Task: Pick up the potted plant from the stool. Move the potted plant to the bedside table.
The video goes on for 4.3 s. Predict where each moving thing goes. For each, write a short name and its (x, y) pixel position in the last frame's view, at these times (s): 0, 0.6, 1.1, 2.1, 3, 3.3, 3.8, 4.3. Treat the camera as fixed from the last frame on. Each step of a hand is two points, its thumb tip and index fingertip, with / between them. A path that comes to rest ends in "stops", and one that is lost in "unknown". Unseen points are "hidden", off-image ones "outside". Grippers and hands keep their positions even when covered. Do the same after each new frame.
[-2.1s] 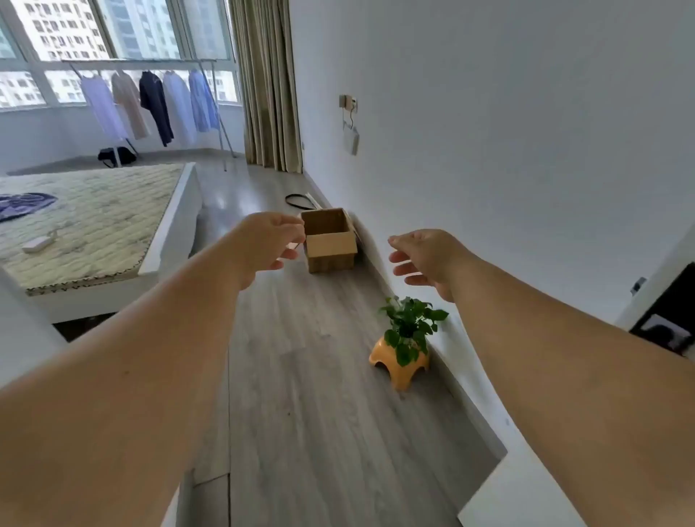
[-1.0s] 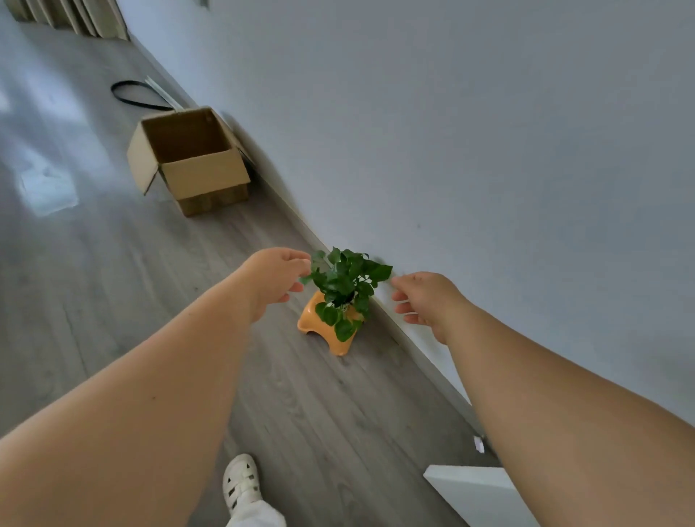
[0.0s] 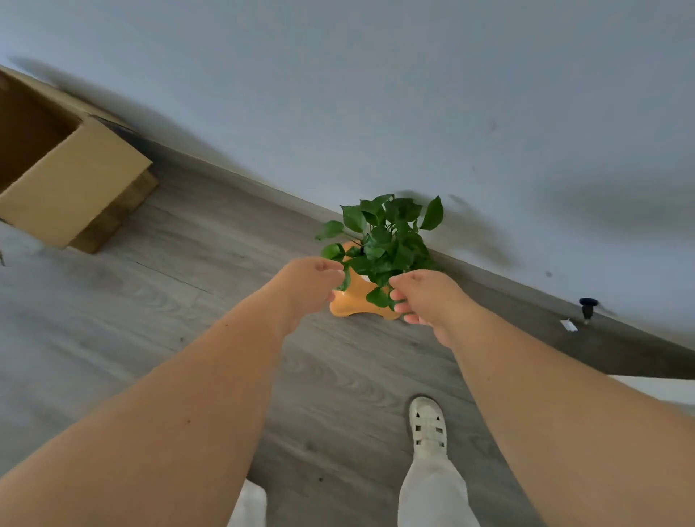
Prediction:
leafy green plant in white pot: (383, 248) (383, 248) (383, 248) (379, 258) (364, 231) (355, 192) outside hidden
left hand: (337, 276)/(347, 269) (332, 310)/(337, 304) (342, 291)/(343, 274) (352, 283)/(361, 267) (353, 263)/(342, 234) (351, 237)/(341, 206) (285, 19)/outside unknown
right hand: (395, 280)/(387, 287) (351, 320)/(347, 319) (363, 302)/(376, 288) (367, 279)/(396, 269) (348, 258)/(374, 238) (338, 231)/(362, 200) outside unknown

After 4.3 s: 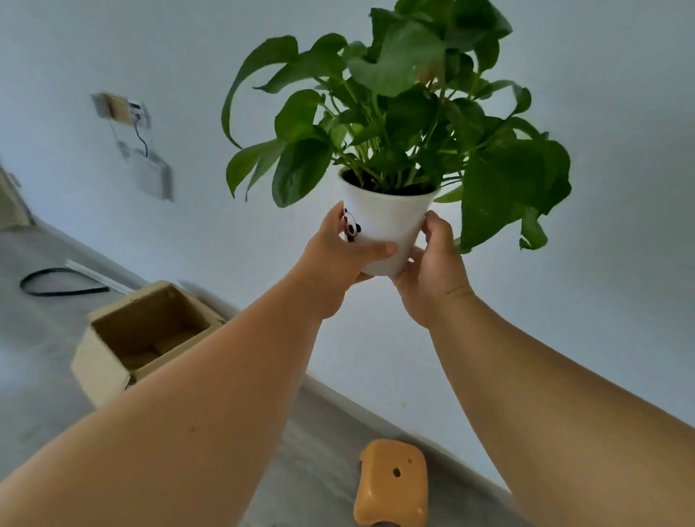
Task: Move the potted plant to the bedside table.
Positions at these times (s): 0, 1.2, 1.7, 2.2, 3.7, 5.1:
leafy green plant in white pot: (391, 165) (414, 30) outside outside outside outside
left hand: (396, 249)/(370, 205) (350, 104)/(377, 142) (129, 46)/(227, 109) unknown
right hand: (419, 213)/(390, 214) (479, 93)/(413, 120) (307, 58)/(234, 94) outside outside outside

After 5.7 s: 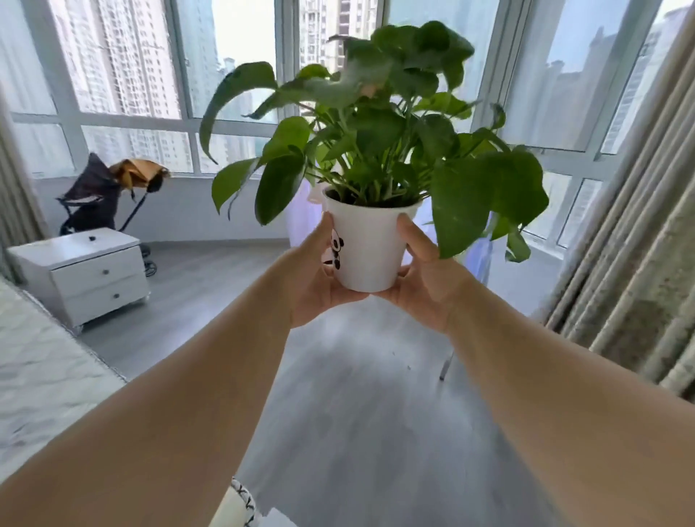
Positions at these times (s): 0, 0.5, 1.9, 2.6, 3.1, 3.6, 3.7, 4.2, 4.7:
leafy green plant in white pot: (371, 179) (324, 173) (164, 141) (104, 129) (74, 139) (47, 168) (47, 175) (54, 207) (61, 222)
left hand: (338, 212)/(363, 233) (306, 198)/(318, 209) (164, 152)/(165, 164) (101, 137)/(103, 148) (73, 147)/(74, 153) (42, 173)/(43, 177) (42, 181)/(43, 183) (58, 218)/(51, 217) (72, 237)/(56, 232)
right hand: (392, 220)/(371, 220) (341, 193)/(328, 197) (179, 152)/(165, 157) (115, 139)/(109, 140) (88, 147)/(81, 149) (58, 172)/(53, 174) (58, 179)/(53, 181) (64, 218)/(59, 214) (71, 233)/(70, 232)

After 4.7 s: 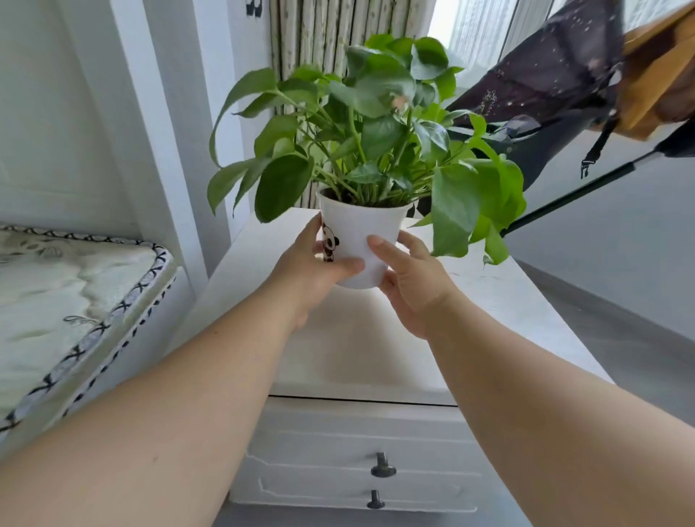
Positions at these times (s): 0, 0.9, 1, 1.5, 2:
leafy green plant in white pot: (366, 176) (360, 190) stops
left hand: (363, 260)/(333, 212) (365, 263)/(334, 225) (365, 265)/(332, 226) (348, 267)/(337, 240) (346, 266)/(328, 233)
right hand: (369, 243)/(377, 229) (358, 252)/(373, 244) (358, 253)/(371, 243) (363, 252)/(375, 236) (361, 252)/(385, 234)

